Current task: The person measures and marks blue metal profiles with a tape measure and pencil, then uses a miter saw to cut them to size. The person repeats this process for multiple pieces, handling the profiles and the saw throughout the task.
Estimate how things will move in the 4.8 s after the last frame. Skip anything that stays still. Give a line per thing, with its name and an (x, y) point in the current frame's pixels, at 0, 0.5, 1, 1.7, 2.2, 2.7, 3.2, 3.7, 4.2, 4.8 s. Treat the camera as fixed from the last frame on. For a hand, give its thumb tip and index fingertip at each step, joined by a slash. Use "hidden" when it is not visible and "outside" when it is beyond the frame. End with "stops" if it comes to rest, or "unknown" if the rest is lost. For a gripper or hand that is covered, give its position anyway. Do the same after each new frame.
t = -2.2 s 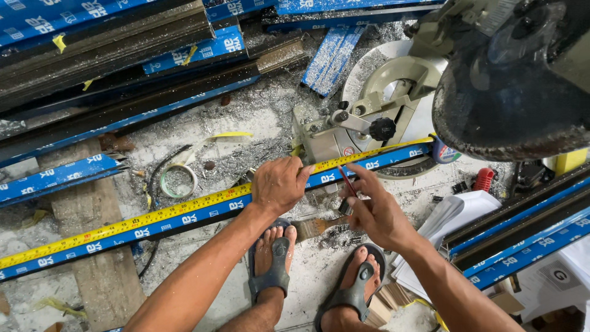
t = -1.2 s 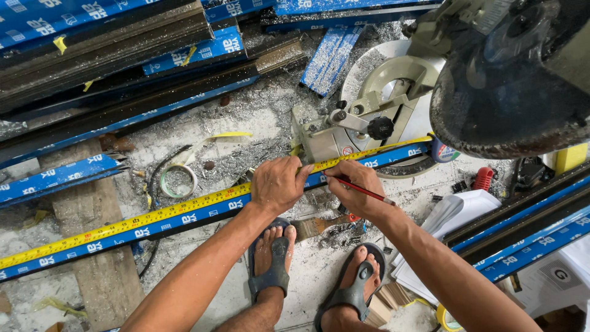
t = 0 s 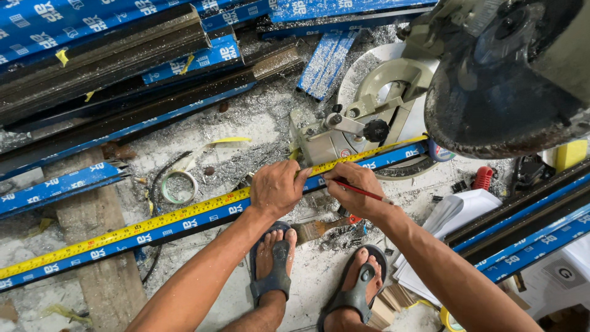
long blue metal profile: (190, 225) (189, 225) (192, 226) (192, 228) (192, 228) (199, 220) (283, 230) (293, 231) (290, 224) (230, 226)
tape measure with yellow blade: (440, 150) (443, 152) (447, 153) (432, 220) (403, 238) (415, 221) (453, 229) stops
red pencil: (360, 191) (413, 203) (449, 172) (435, 231) (408, 242) (412, 224) (390, 225) stops
left hand: (310, 172)/(295, 176) (310, 172)/(294, 178) (310, 173)/(294, 177) (247, 250)/(231, 260) (306, 248)/(306, 242) (231, 224)/(217, 217) (308, 232)/(288, 222) (330, 240)/(302, 223) (313, 237)/(294, 212) (296, 216)/(278, 203)
right hand: (328, 181)/(327, 178) (385, 157)/(376, 151) (425, 156)/(437, 134) (410, 216)/(407, 214) (382, 237)/(385, 226) (400, 227)/(408, 202) (327, 224)/(329, 220) (343, 213)/(340, 225) (350, 213)/(367, 227) (313, 210)/(316, 176)

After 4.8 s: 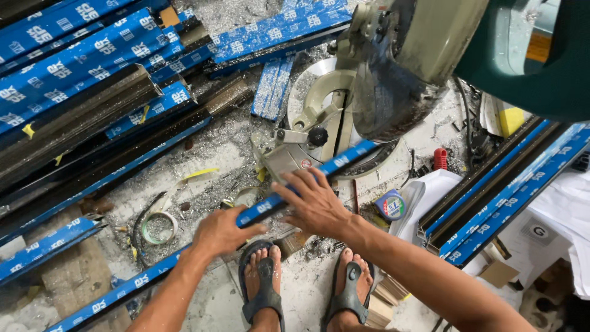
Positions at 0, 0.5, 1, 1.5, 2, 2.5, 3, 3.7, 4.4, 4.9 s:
long blue metal profile: (198, 249) (183, 226) (187, 217) (179, 220) (173, 222) (175, 226) (175, 225) (167, 233) (157, 241) (154, 242)
miter saw with green handle: (408, 70) (408, 70) (408, 70) (408, 70) (408, 70) (408, 70) (408, 70) (402, 84) (381, 120) (375, 118)
left hand: (266, 229)/(250, 221) (267, 191)/(241, 167) (276, 178)/(259, 154) (273, 178)/(263, 158) (274, 176)/(262, 155) (275, 176)/(264, 154) (275, 177)/(264, 155) (276, 176)/(261, 152) (272, 179)/(260, 156) (274, 180)/(261, 157)
right hand: (280, 220)/(274, 188) (321, 228)/(319, 198) (327, 171)/(297, 142) (323, 156)/(313, 132) (300, 141)/(324, 136) (300, 143)/(324, 135) (298, 148)/(322, 138) (507, 49)/outside (409, 181)/(480, 140) (401, 183)/(473, 145)

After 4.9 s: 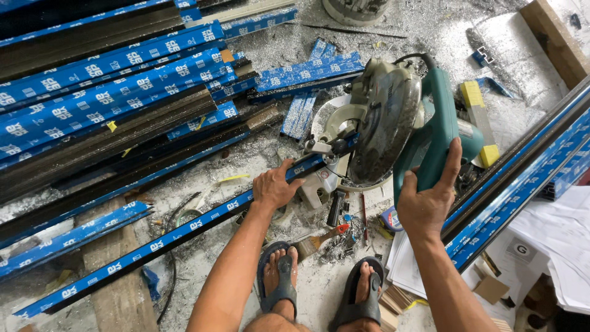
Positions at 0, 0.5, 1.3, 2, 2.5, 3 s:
long blue metal profile: (205, 219) (205, 221) (205, 220) (206, 220) (211, 213) (226, 210)
miter saw with green handle: (392, 124) (389, 126) (387, 134) (385, 135) (412, 104) (416, 88)
right hand: (410, 172)/(460, 138) (405, 178)/(452, 148) (395, 187)/(436, 165) (389, 189)/(427, 171) (440, 122)/(513, 64) (436, 132)/(439, 122)

